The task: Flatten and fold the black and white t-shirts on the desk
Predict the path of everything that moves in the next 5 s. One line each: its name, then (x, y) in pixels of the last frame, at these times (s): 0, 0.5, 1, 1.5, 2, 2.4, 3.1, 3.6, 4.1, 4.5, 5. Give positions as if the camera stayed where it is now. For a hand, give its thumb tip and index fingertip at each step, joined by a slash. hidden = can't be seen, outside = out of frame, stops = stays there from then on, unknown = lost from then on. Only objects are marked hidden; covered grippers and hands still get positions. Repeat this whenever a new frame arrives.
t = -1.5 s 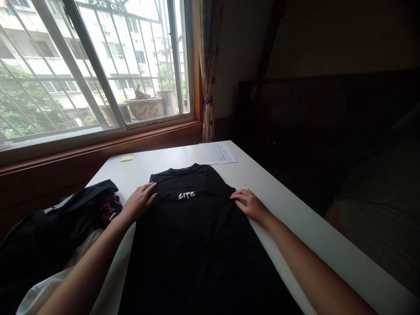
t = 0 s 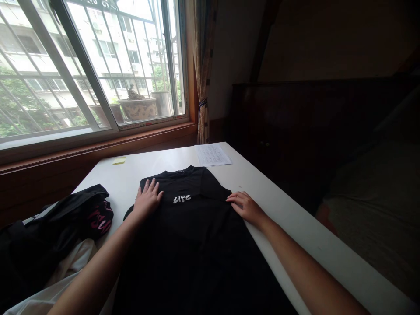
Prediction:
black t-shirt with white and yellow print: (191, 243) (192, 245) (192, 249) (192, 249) (185, 250) (186, 250) (187, 249) (188, 245) (186, 240) stops
left hand: (162, 193)/(159, 183) (163, 217)/(162, 202) (134, 216)/(138, 205) (133, 214)/(134, 209) (129, 217)/(130, 213) (131, 217)/(133, 214) (128, 216)/(135, 211) (129, 218)/(135, 211) (128, 221)/(135, 214) (134, 220)/(132, 218) (142, 220)/(142, 207)
right hand: (233, 203)/(226, 202) (233, 204)/(226, 203) (233, 204)/(226, 203) (226, 201)/(221, 202) (165, 201)/(162, 196) (156, 197)/(156, 196) (163, 193)/(162, 191) (147, 186)/(144, 185) (140, 181)/(139, 183) (138, 185)/(138, 181) (139, 193)/(136, 187)

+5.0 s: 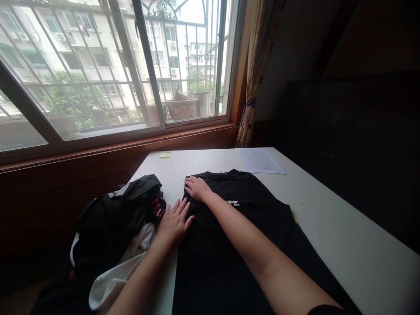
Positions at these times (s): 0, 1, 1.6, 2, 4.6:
black t-shirt with white and yellow print: (235, 249) (234, 247) (234, 251) (237, 254) (265, 304)
left hand: (192, 216)/(191, 203) (198, 224)/(198, 208) (200, 222)/(200, 207) (198, 221)/(196, 205) outside
right hand: (186, 188)/(183, 182) (186, 189)/(183, 182) (224, 175)/(223, 170) (252, 196)/(254, 185) outside

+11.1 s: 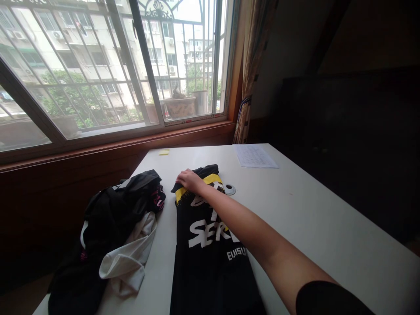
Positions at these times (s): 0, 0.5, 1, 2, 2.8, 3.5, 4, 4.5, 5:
black t-shirt with white and yellow print: (209, 241) (209, 252) (209, 270) outside (229, 298) (270, 264) (291, 254) (272, 258) (275, 267)
right hand: (176, 182)/(177, 183) (203, 211)/(200, 212) outside outside outside outside (370, 285)/(352, 276) (359, 312)/(327, 285) outside/(236, 295)

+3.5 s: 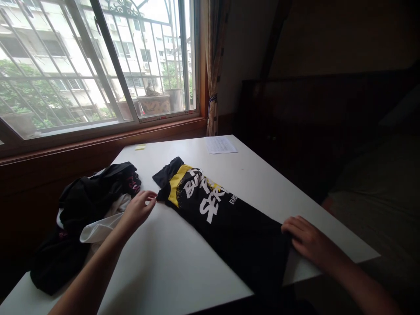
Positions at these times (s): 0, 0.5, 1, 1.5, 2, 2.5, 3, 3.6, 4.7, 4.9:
black t-shirt with white and yellow print: (223, 216) (233, 203) (220, 207) (219, 210) stops
left hand: (157, 200)/(158, 199) (169, 184)/(164, 173) (148, 215)/(147, 199) (153, 224)/(160, 221) (145, 220)/(149, 221) (141, 221)/(145, 219) (147, 193)/(147, 192) (162, 198)/(165, 190) (156, 240)/(162, 231) (151, 233)/(158, 231)
right hand: (295, 237)/(282, 234) (271, 209)/(264, 207) (265, 226)/(251, 217) (185, 251)/(191, 229) (194, 226)/(188, 226) (196, 261)/(187, 258) (196, 193)/(197, 189) (186, 213)/(180, 206) (206, 237)/(206, 237) (207, 225)/(205, 225)

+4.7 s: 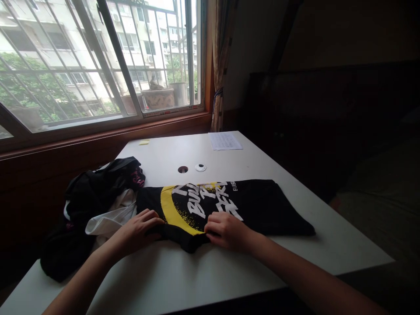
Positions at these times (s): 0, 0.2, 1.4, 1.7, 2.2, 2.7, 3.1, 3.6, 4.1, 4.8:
left hand: (159, 235)/(165, 226) (155, 228)/(161, 226) (150, 214)/(153, 214) (147, 208)/(151, 207) (146, 208)/(151, 207) (142, 215)/(146, 217) (134, 230)/(141, 230) (135, 231)/(143, 234) (166, 204)/(166, 192) (191, 198)/(191, 186)
right hand: (209, 234)/(209, 234) (211, 223)/(208, 222) (203, 202)/(195, 205) (201, 206)/(194, 209) (192, 217)/(194, 211) (206, 214)/(200, 216) (201, 239)/(195, 233) (200, 256)/(191, 244) (200, 279)/(183, 245) (206, 205)/(205, 190)

